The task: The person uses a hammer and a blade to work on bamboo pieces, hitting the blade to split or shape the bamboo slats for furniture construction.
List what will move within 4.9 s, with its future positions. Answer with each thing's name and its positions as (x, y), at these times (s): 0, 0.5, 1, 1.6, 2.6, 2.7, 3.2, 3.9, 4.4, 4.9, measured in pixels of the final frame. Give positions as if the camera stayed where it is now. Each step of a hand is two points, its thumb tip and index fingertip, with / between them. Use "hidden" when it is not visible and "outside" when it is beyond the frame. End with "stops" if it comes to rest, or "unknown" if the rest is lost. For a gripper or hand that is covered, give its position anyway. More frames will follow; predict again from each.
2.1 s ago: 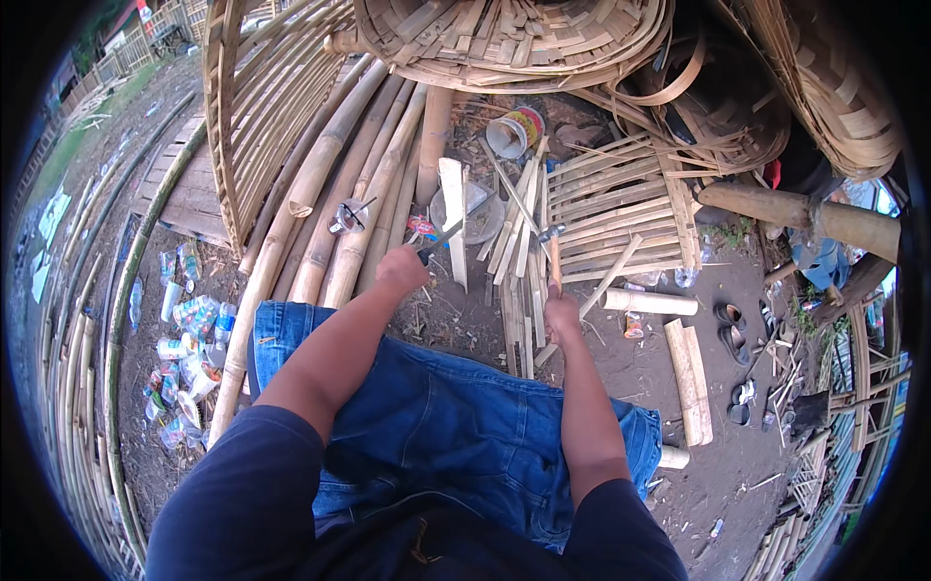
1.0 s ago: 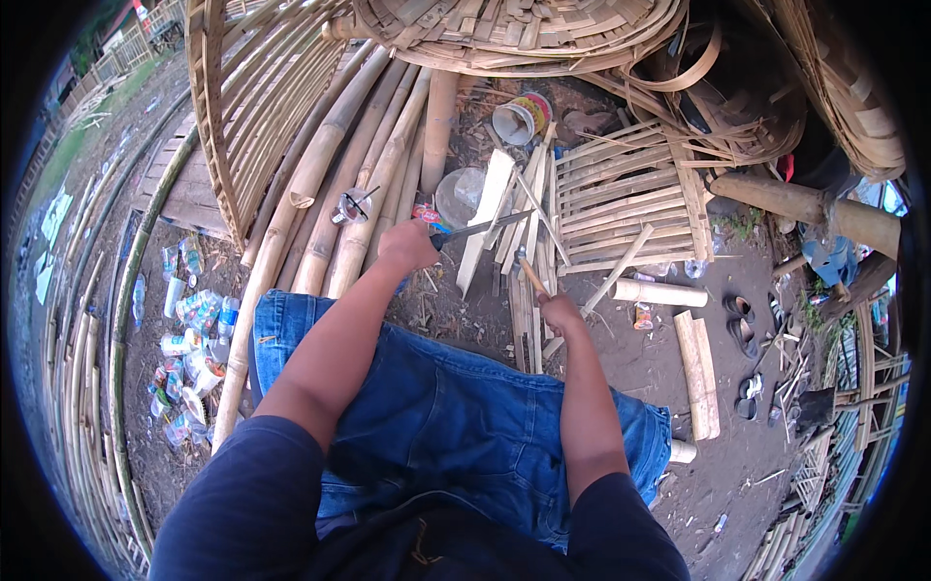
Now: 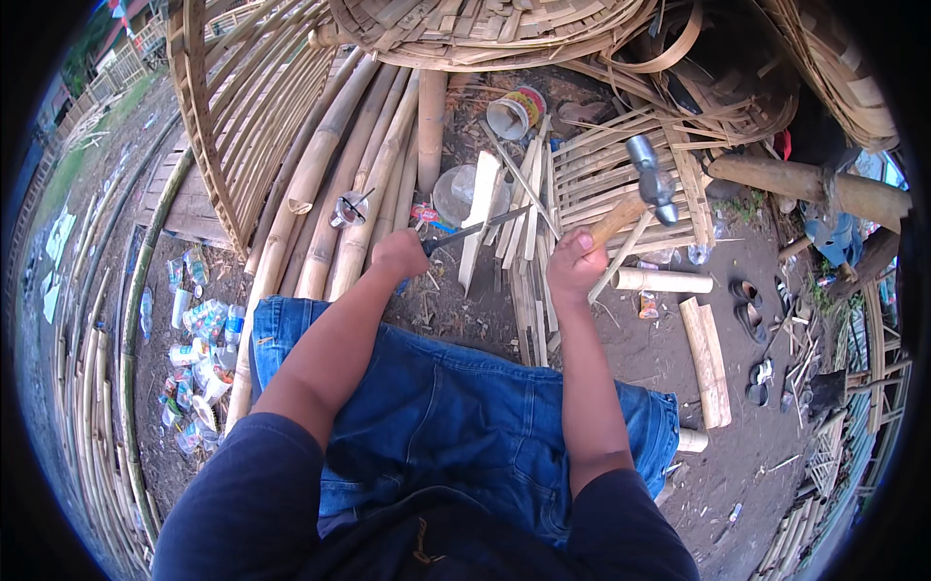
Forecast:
hammer with wooden handle: (626, 212) (520, 236) (596, 172) (524, 244) (518, 247) (536, 214) (563, 228) (510, 241) (578, 169) (498, 262)
machete with black handle: (465, 232) (461, 241) (457, 238) (463, 240) (451, 244) (455, 243) (455, 245) (440, 254) (447, 250) (442, 258)
wide bamboo slat: (479, 218) (472, 217) (465, 216) (469, 216) (460, 214) (464, 213) (466, 214) (440, 217) (458, 209) (444, 215)
left hand: (415, 260)/(410, 251) (420, 269)/(413, 259) (415, 270)/(407, 261) (418, 269)/(411, 261) (410, 274)/(401, 264) (414, 274)/(405, 264) (411, 279)/(406, 267) (399, 284)/(388, 274) (414, 281)/(403, 275) (408, 288)/(399, 279)
right hand: (564, 232)/(554, 251) (524, 266)/(527, 287) (558, 225)/(551, 241) (524, 271)/(526, 293) (518, 271)/(519, 292) (535, 246)/(534, 270) (540, 256)/(530, 265) (507, 268)/(501, 287) (550, 216)/(542, 231) (499, 282)/(505, 304)

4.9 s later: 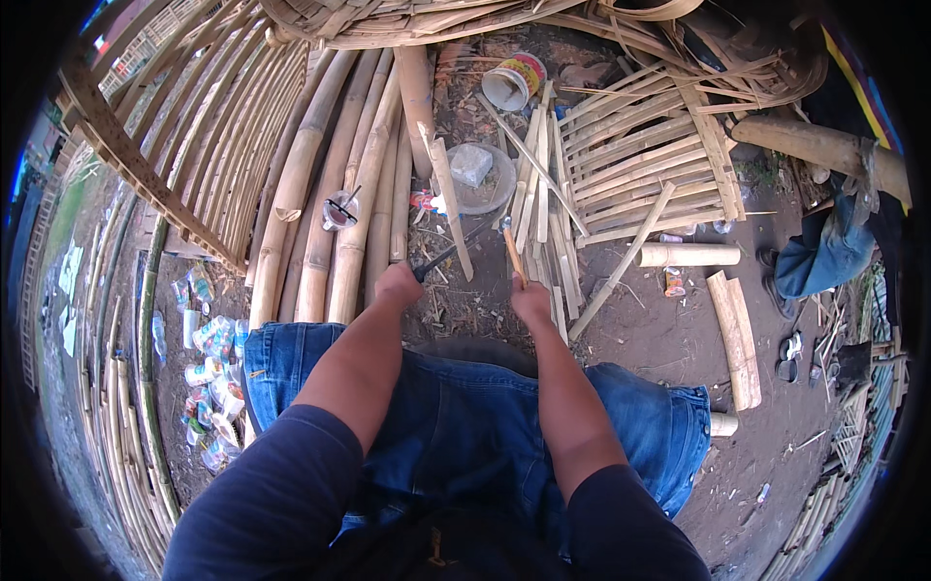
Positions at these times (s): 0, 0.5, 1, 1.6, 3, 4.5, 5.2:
hammer with wooden handle: (512, 250) (591, 137) (508, 262) (575, 164) (539, 259) (564, 176) (591, 167)
machete with black handle: (451, 250) (457, 252) (452, 261) (469, 263) (480, 273) (471, 284) (472, 267)
wide bamboo slat: (448, 203) (462, 199) (435, 209) (478, 204) (468, 194) (505, 201) (473, 190)
narrow bamboo strip: hidden hidden hidden hidden (488, 209) (536, 233) (564, 228)
left hand: (416, 286)/(407, 276) (424, 292)/(416, 283) (423, 297)/(416, 287) (436, 303)/(429, 296) (454, 311)/(447, 304) stops
right hand: (514, 273)/(523, 295) (565, 198)/(554, 221) (511, 284)/(521, 304) (546, 221)/(537, 239) (538, 278)/(541, 298) (535, 227)/(534, 224) (569, 220)/(565, 217)

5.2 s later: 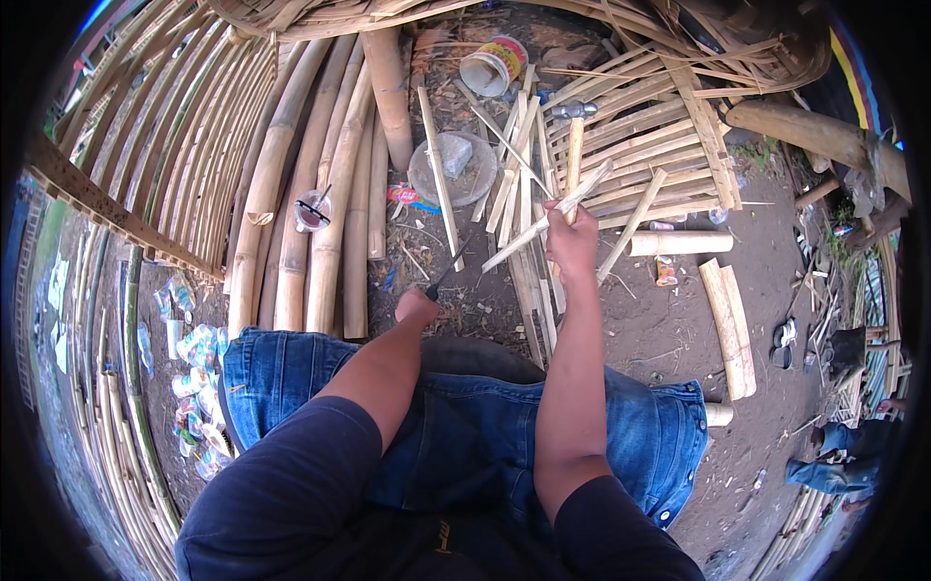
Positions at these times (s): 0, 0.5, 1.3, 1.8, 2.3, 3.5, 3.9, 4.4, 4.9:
hammer with wooden handle: (575, 154) (608, 170) (601, 188) (614, 213) (637, 221) (547, 245) (504, 237) (482, 195) (473, 197)
machete with black handle: (452, 261) (444, 219) (486, 215) (491, 218) (507, 132) (461, 213) (416, 229) (436, 218) (437, 215)
narrow bamboo strip: (547, 219) (565, 218) (556, 231) (516, 202) (536, 159) stops
left hand: (433, 305)/(424, 303) (449, 280)/(437, 284) (469, 283)/(454, 269) (463, 285)/(450, 274) (516, 192)/(505, 191) (472, 268)/(465, 268) (443, 260)/(446, 263) (456, 249)/(455, 253) (458, 249)/(458, 251)
right hand: (553, 211)/(548, 208) (577, 207)/(571, 204) (582, 218)/(573, 219) (594, 203)/(585, 227) (616, 210)/(601, 226) (519, 243)/(514, 262) (505, 254)/(505, 265) (488, 212)/(497, 215) (483, 211)/(491, 219)

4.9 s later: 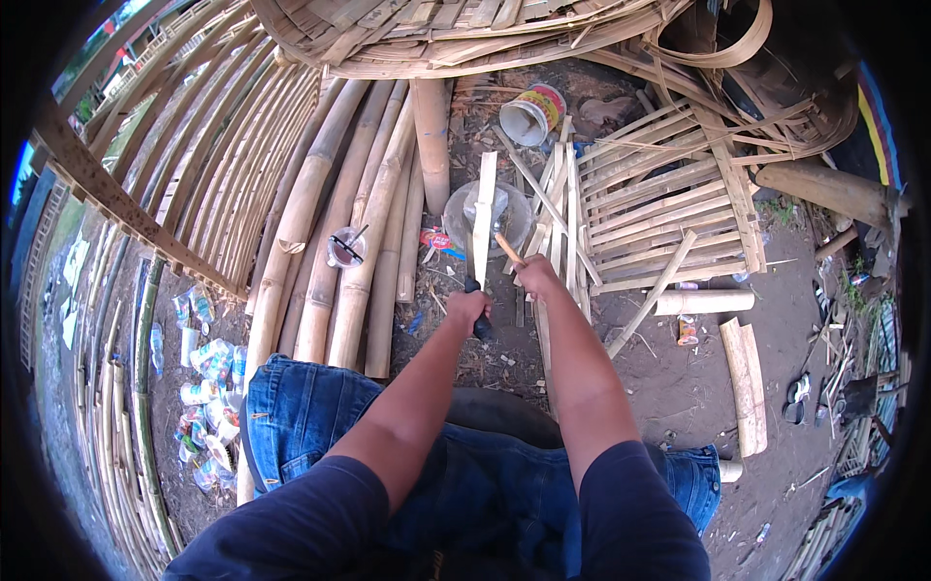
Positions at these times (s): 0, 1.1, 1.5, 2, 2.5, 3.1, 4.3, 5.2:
hammer with wooden handle: (506, 248) (540, 255) (504, 265) (497, 256) (503, 247) (504, 255) (491, 278) (517, 288)
machete with black handle: (470, 264) (421, 291) (432, 246) (432, 254) (437, 255) (443, 261) (415, 216) (474, 227)
wide bamboo slat: (483, 218) (488, 265) (493, 245) (496, 244) (494, 244) (503, 249) (506, 233) (535, 210)
left hand: (488, 300)/(487, 302) (440, 324)/(432, 326) (451, 303)/(445, 302) (452, 304)/(448, 305) (456, 306)/(450, 309) (462, 312)/(456, 313) (443, 274)/(441, 277) (461, 322)/(460, 322)
right hand: (515, 263)/(521, 272) (527, 287)/(529, 301) (493, 285)/(502, 297) (484, 263)/(485, 262) (487, 260)/(488, 257) (488, 258)/(488, 264) (500, 291)/(499, 265) (519, 299)/(520, 290)

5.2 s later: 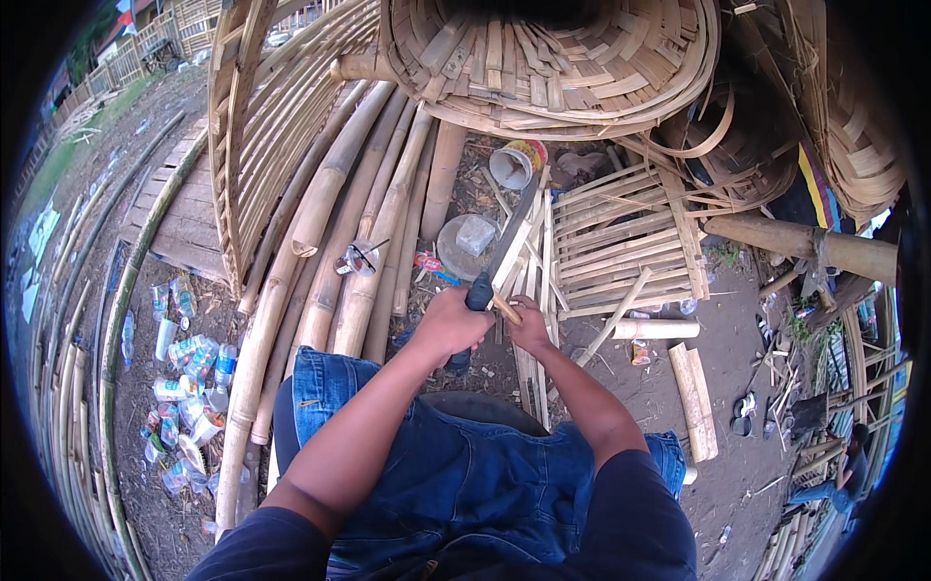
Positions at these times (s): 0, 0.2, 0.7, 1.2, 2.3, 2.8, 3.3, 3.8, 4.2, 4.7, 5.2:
hammer with wooden handle: (503, 306) (532, 320) (603, 289) (591, 285) (588, 286) (574, 282) (582, 280) (579, 280) (585, 276) (608, 265) (593, 262)
machete with black handle: (502, 247) (503, 245) (531, 286) (541, 320) (530, 300) (533, 308) (539, 309) (538, 311) (540, 312) (529, 289) (523, 273)
wide bamboo slat: (516, 244) (515, 248) (538, 278) (533, 310) (534, 303) (537, 308) (540, 306) (540, 306) (541, 305) (544, 294) (532, 289)
left hand: (487, 318)/(484, 319) (487, 320)/(484, 321) (494, 358)/(488, 361) (493, 385)/(492, 381) (490, 373)/(489, 370) (500, 371)/(491, 373) (507, 366)/(486, 374) (504, 367)/(484, 371) (515, 364)/(494, 378) (507, 334)/(487, 353) (500, 316)/(478, 346)
right hand: (505, 316)/(505, 308) (528, 335)/(528, 342) (571, 301)/(574, 298) (567, 299)/(566, 304) (565, 297)/(570, 294) (563, 297)/(560, 309) (568, 294)/(568, 316) (566, 294)/(563, 309) (571, 292)/(567, 307) (607, 290)/(600, 298) (601, 289)/(601, 305)

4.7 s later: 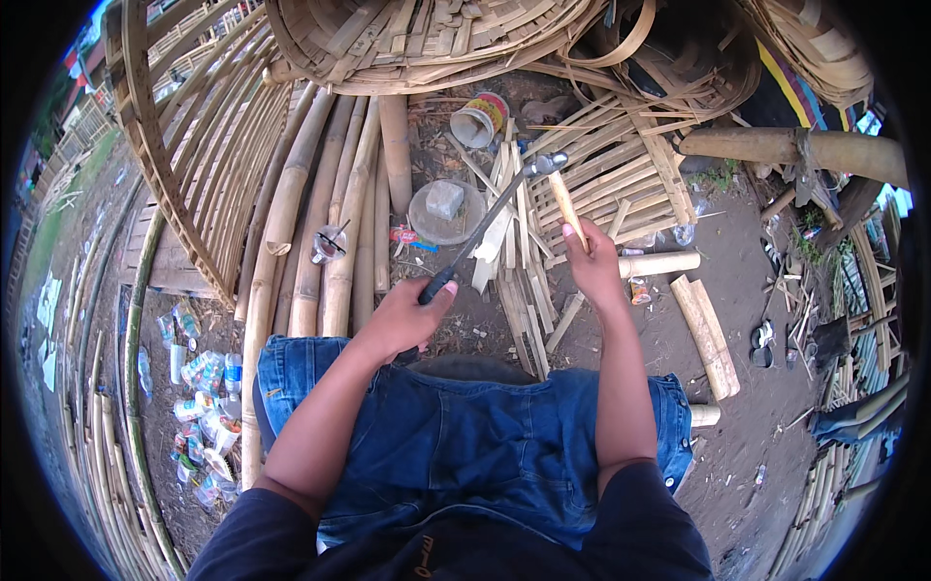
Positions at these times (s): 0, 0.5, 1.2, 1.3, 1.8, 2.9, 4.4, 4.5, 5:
hammer with wooden handle: (563, 200) (544, 200) (541, 203) (543, 202) (555, 178) (745, 193) (576, 195) (619, 141) (732, 211)
machete with black handle: (474, 238) (463, 223) (468, 236) (469, 236) (473, 234) (475, 243) (468, 260) (466, 249) (459, 244)
wide bamboo slat: (492, 241) (476, 238) (475, 252) (475, 252) (477, 252) (478, 254) (485, 254) (486, 247) (480, 245)
left hand: (457, 288)/(445, 311) (446, 271)/(434, 305) (454, 278)/(438, 308) (455, 279)/(437, 310) (455, 282)/(435, 317) (445, 312)/(429, 318) (442, 312)/(423, 320) (442, 304)/(421, 316) (435, 301)/(419, 311)
right hand: (565, 226)/(562, 237) (556, 226)/(564, 243) (557, 227)/(572, 237) (560, 223)/(575, 235) (573, 207)/(582, 219) (671, 192)/(659, 180) (577, 230)/(585, 246) (616, 186)/(620, 211) (659, 165)/(654, 208)

